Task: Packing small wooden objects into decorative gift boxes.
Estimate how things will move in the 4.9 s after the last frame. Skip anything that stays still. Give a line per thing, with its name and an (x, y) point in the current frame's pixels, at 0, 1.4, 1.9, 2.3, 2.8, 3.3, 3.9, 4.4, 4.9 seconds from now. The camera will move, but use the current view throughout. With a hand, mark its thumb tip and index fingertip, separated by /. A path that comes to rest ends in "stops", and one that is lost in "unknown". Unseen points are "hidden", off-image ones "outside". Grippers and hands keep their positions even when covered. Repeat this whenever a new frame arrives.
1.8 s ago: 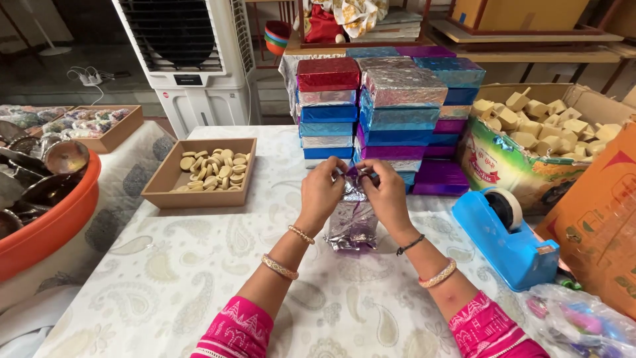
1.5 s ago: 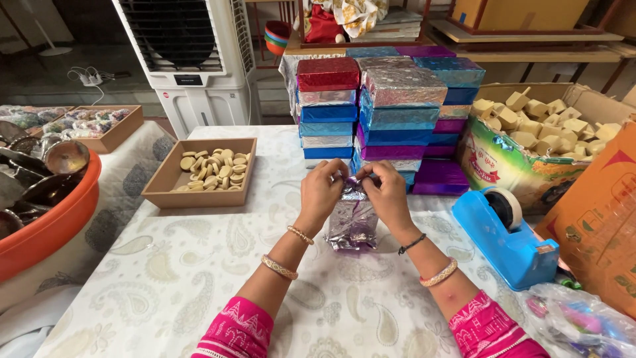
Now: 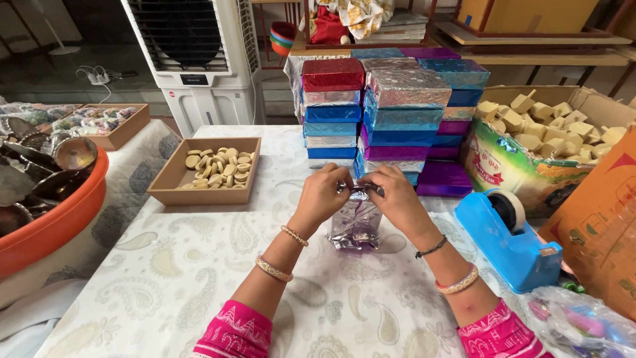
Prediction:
piece of clear tape: hidden hidden hidden hidden hidden (533, 223) (551, 249) (480, 245) (360, 179)
left hand: (347, 188)/(349, 186) (349, 204)/(361, 188) (345, 202)/(357, 189) (342, 201)/(352, 190) (340, 202)/(351, 190) (341, 201)/(351, 189) (343, 201)/(353, 189) (344, 205)/(352, 192) (345, 207)/(350, 192)
right hand: (367, 191)/(360, 181) (370, 200)/(369, 186) (470, 187)/(474, 185) (547, 231)/(547, 232) (545, 234)/(550, 235) (549, 227)/(554, 228) (559, 253)/(561, 251) (486, 234)/(484, 233) (360, 175)/(367, 175)

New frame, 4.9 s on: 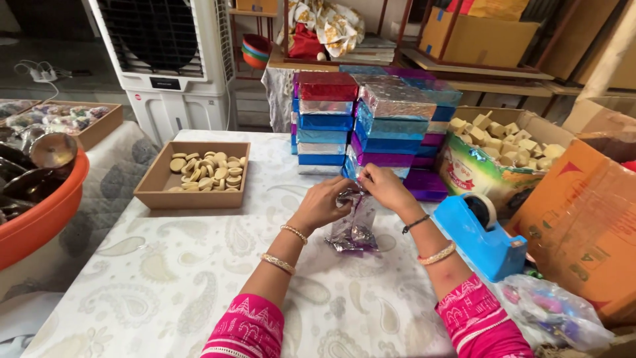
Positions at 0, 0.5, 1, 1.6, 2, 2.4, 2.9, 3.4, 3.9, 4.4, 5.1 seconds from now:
silver and purple foil-wrapped box: (354, 219) (355, 220) (356, 219) (357, 219) (359, 214) (355, 209) (329, 177) (332, 187) (351, 204) stops
left hand: (350, 204)/(355, 191) (351, 205)/(354, 190) (350, 204)/(355, 189) (353, 202)/(358, 183) (353, 200)/(361, 185) (340, 185)/(340, 170) (292, 174)/(286, 168) (309, 179)/(302, 163) (352, 207)/(340, 176) (358, 206)/(341, 172) (354, 194)/(339, 170)
right hand: (359, 177)/(364, 178) (362, 181)/(366, 180) (358, 187)/(368, 177) (369, 194)/(365, 187) (377, 191)/(371, 182) (374, 197)/(370, 195) (319, 205)/(307, 211) (348, 199)/(342, 183) (358, 213)/(348, 189) (355, 195)/(354, 177) (355, 180)/(355, 169)

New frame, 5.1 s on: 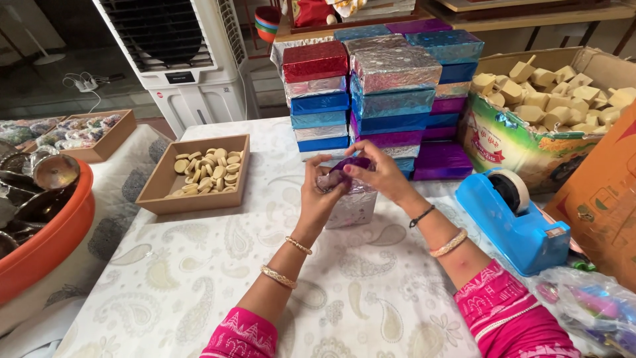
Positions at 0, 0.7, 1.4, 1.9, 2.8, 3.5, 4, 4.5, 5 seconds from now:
left hand: (348, 184)/(330, 158) (343, 185)/(328, 160) (343, 183)/(332, 164) (341, 182)/(332, 165) (312, 164)/(312, 156) (313, 160)/(304, 144) (324, 179)/(319, 157) (314, 173)/(313, 166) (339, 201)/(341, 189)
right hand: (347, 169)/(348, 155) (371, 181)/(372, 168) (368, 157)/(369, 137) (338, 196)/(344, 183) (336, 192)/(334, 179) (339, 190)/(328, 176) (336, 183)/(331, 174) (334, 179)/(332, 172) (337, 174)/(331, 169)

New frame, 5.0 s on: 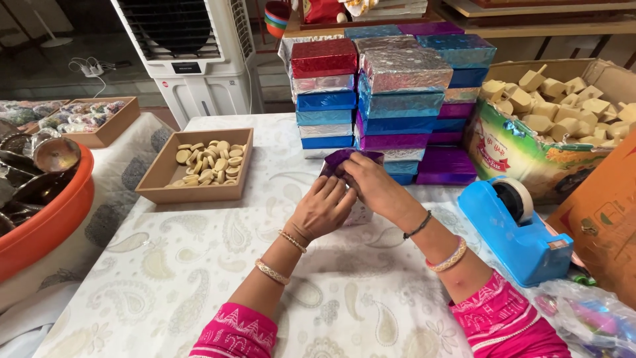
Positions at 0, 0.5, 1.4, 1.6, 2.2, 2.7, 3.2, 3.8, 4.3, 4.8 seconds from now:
left hand: (346, 202)/(349, 191) (349, 200)/(350, 184) (352, 201)/(352, 180) stops
right hand: (345, 175)/(340, 170) (376, 157)/(385, 140) (368, 160)/(372, 144) (361, 158)/(366, 142) (367, 160)/(375, 138) (361, 165)/(360, 150) (371, 155)/(366, 147) (362, 175)/(363, 158) (353, 163)/(353, 156) (364, 153)/(360, 147)

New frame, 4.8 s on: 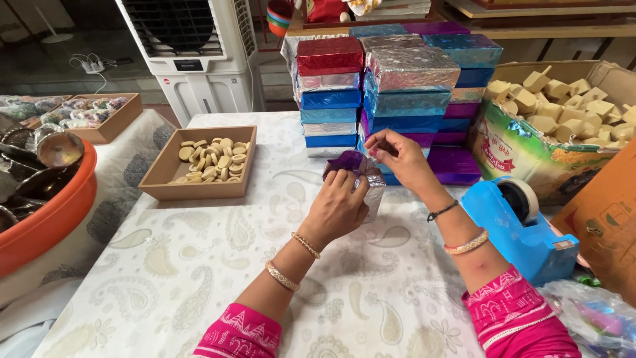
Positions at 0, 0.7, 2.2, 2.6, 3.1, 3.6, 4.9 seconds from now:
right hand: (371, 151)/(368, 146) (373, 159)/(373, 148) (360, 145)/(365, 136) (377, 117)/(380, 114) (388, 144)/(388, 136) (361, 167)/(358, 154) (356, 169)/(354, 153)

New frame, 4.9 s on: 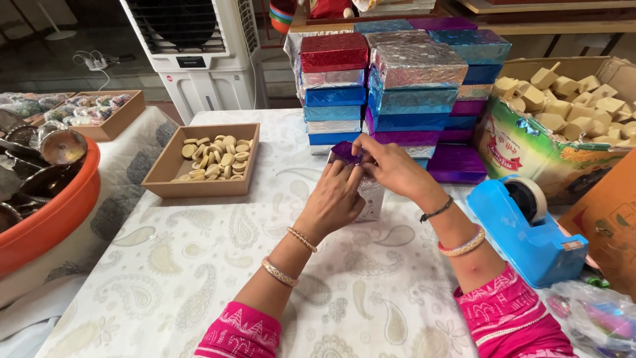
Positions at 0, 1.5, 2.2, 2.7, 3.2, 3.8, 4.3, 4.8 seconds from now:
left hand: (357, 196)/(358, 179) (335, 171)/(321, 155) (340, 171)/(344, 157) (349, 185)/(359, 166) (347, 183)/(358, 167) (329, 165)/(328, 146) (335, 162)/(333, 143) (340, 159)/(339, 153)
right hand: (361, 166)/(358, 151) (355, 173)/(352, 164) (353, 173)/(354, 157) (372, 159)/(374, 148) (362, 167)/(366, 142) (359, 158)/(350, 144) (355, 163)/(347, 150) (349, 158)/(349, 149)

